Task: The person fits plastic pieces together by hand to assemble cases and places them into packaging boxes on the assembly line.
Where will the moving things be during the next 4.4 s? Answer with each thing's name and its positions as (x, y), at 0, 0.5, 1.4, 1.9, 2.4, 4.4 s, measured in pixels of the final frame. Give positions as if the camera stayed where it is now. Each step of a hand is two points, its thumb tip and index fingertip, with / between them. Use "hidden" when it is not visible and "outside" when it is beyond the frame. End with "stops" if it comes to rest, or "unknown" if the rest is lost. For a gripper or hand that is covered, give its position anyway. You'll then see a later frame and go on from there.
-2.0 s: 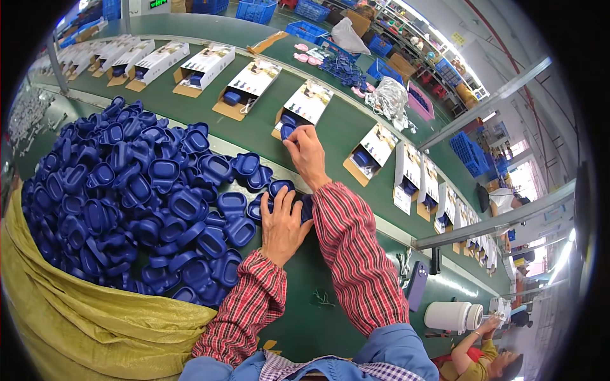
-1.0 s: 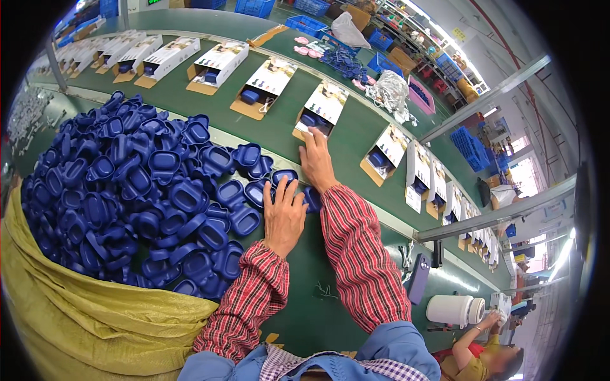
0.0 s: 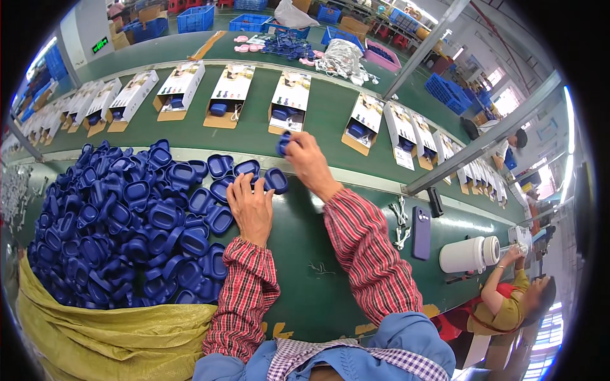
blue plastic case: (283, 145) (288, 169) (250, 110) (244, 116) (258, 107) (296, 113)
blue plastic case: (275, 180) (275, 180) (275, 180) (275, 180) (275, 180) (262, 153)
left hand: (272, 192)/(263, 180) (265, 192)/(263, 180) (274, 194)/(270, 182) (270, 193)/(266, 182) (268, 193)/(265, 182) (256, 190)/(249, 179)
right hand: (288, 159)/(289, 152) (286, 183)/(291, 176) (257, 119)/(260, 116) (249, 128)/(245, 115) (268, 106)/(270, 104) (267, 167)/(274, 160)

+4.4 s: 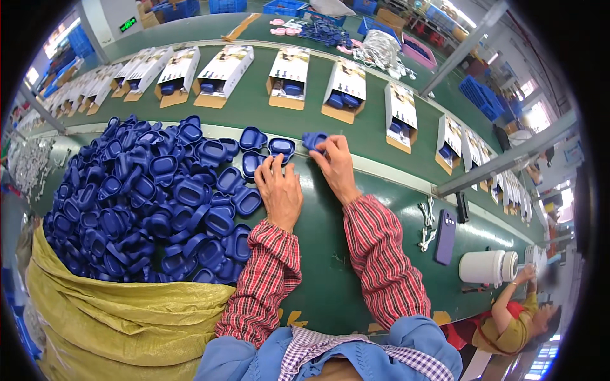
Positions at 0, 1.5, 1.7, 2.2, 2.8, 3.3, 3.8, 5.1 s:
blue plastic case: (281, 148) (304, 156) (309, 156) (317, 151) (318, 153) (319, 149) (263, 98) hidden
blue plastic case: (253, 139) (253, 139) (253, 139) (253, 139) (253, 139) (253, 139) (253, 139) (297, 133)
blue plastic case: (253, 165) (267, 159) (268, 158) (268, 158) (270, 161) (277, 153) stops
right hand: (312, 154)/(320, 148) (317, 171)/(318, 165) (318, 170)/(320, 165) (322, 166)/(324, 163) (327, 162)/(328, 161) (315, 165)/(319, 161) (270, 109)/(274, 106) (307, 137)/(308, 134)

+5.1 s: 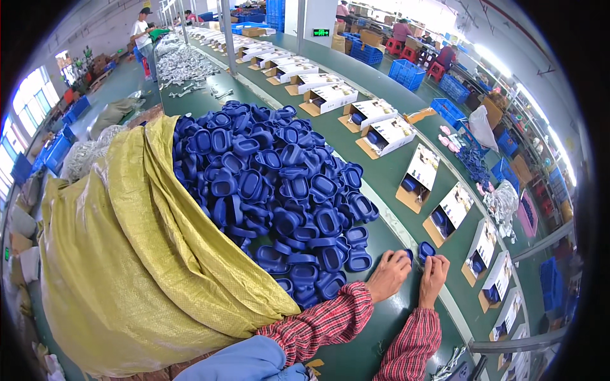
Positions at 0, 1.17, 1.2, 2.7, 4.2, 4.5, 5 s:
blue plastic case: (426, 251) (431, 200) (430, 199) (453, 231) hidden hidden hidden
blue plastic case: hidden hidden hidden (380, 260) hidden hidden (393, 255)
left hand: (403, 277)/(407, 269) (398, 268)/(404, 258) (397, 267)/(402, 257) (329, 297)/(331, 262) (408, 272)/(406, 252) (406, 271)/(404, 253) (397, 266)/(399, 250)
right hand: (428, 259)/(430, 258) (429, 202)/(435, 199) (427, 204)/(433, 200) (403, 268)/(406, 266) (414, 269)/(415, 269) (413, 270)/(415, 270) (404, 264)/(409, 263)

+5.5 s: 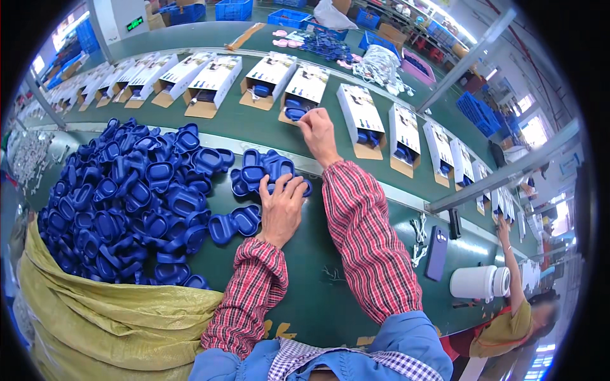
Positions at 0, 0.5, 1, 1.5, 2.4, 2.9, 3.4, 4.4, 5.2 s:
blue plastic case: (301, 187) (291, 177) (302, 174) (297, 178) (282, 95) (294, 98) (294, 98) hidden hidden
blue plastic case: hidden hidden hidden (276, 174) (280, 170) (277, 170) (291, 175) (253, 111) hidden
blue plastic case: (252, 177) (252, 177) (252, 177) (252, 177) (252, 177) (234, 170) (254, 169) hidden (287, 152)
blue plastic case: (278, 167) (252, 154) (252, 154) (252, 154) (252, 154) (252, 154) (252, 154) (252, 154) (276, 165)
left hand: (300, 199)/(302, 184) (289, 190)/(285, 168) (284, 183)/(280, 168) (279, 190)/(274, 173) (278, 188)/(274, 178) (270, 186)/(261, 173) (281, 191)/(273, 171) (280, 185)/(269, 167) (284, 177)/(272, 165)
right hand: (298, 121)/(301, 120) (317, 125)/(320, 121) (308, 196)/(306, 182) (298, 192)/(303, 185) (288, 95)/(291, 87) (283, 192)/(284, 181) (290, 192)/(294, 183) (257, 133)/(258, 128) (293, 149)/(297, 155)

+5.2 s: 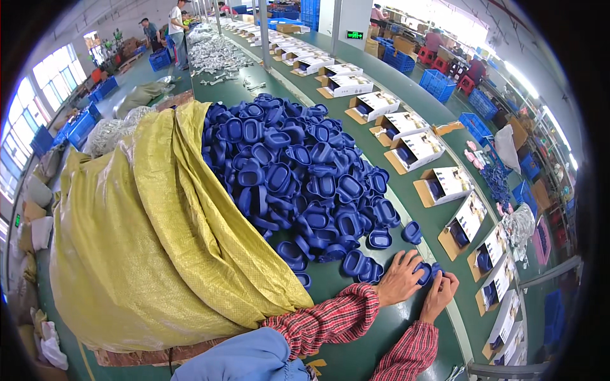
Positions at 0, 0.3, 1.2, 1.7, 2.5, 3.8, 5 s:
blue plastic case: (422, 273) (422, 268) (429, 294) (432, 308) (428, 296) hidden hidden
blue plastic case: (412, 233) (412, 233) (412, 233) (414, 251) (405, 238) (405, 233) (420, 252)
blue plastic case: hidden hidden (428, 274) (421, 268) (421, 255) (422, 249) (425, 274)
left hand: (418, 286)/(421, 271) (417, 286)/(419, 273) (417, 287)/(418, 279) (412, 279)/(414, 272) (415, 269)/(415, 261) (418, 264)/(418, 255) (407, 269)/(414, 254)
right hand: (440, 275)/(437, 280) (436, 261)/(441, 258) (447, 287)/(447, 285) (433, 306)/(442, 305) (421, 304)/(427, 303) (468, 223)/(471, 219) (416, 288)/(423, 288)

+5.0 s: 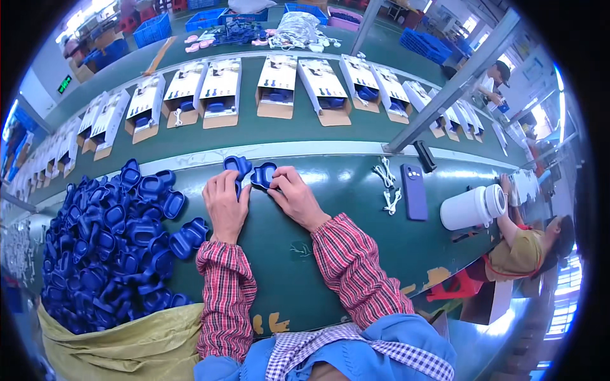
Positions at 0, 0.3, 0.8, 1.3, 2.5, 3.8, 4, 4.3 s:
blue plastic case: (237, 167) (228, 170) (240, 162) (239, 164) (213, 109) hidden hidden hidden
blue plastic case: (264, 175) (246, 155) hidden hidden hidden hidden hidden hidden
blue plastic case: hidden hidden hidden hidden (228, 178) (236, 172) (241, 168) (235, 165)
left hand: (247, 188)/(236, 173) (240, 190)/(228, 175) (244, 187)/(234, 176) (237, 179)/(213, 166) (234, 185)/(219, 172) (228, 189)/(218, 170) (230, 189)/(223, 175) (219, 187)/(204, 175)
right hand: (271, 193)/(275, 186) (253, 169)/(256, 164) (241, 104)/(242, 99) (244, 176)/(240, 168) (207, 115)/(211, 108) (241, 189)/(240, 178) (242, 184)/(243, 176) (238, 181)/(240, 175)

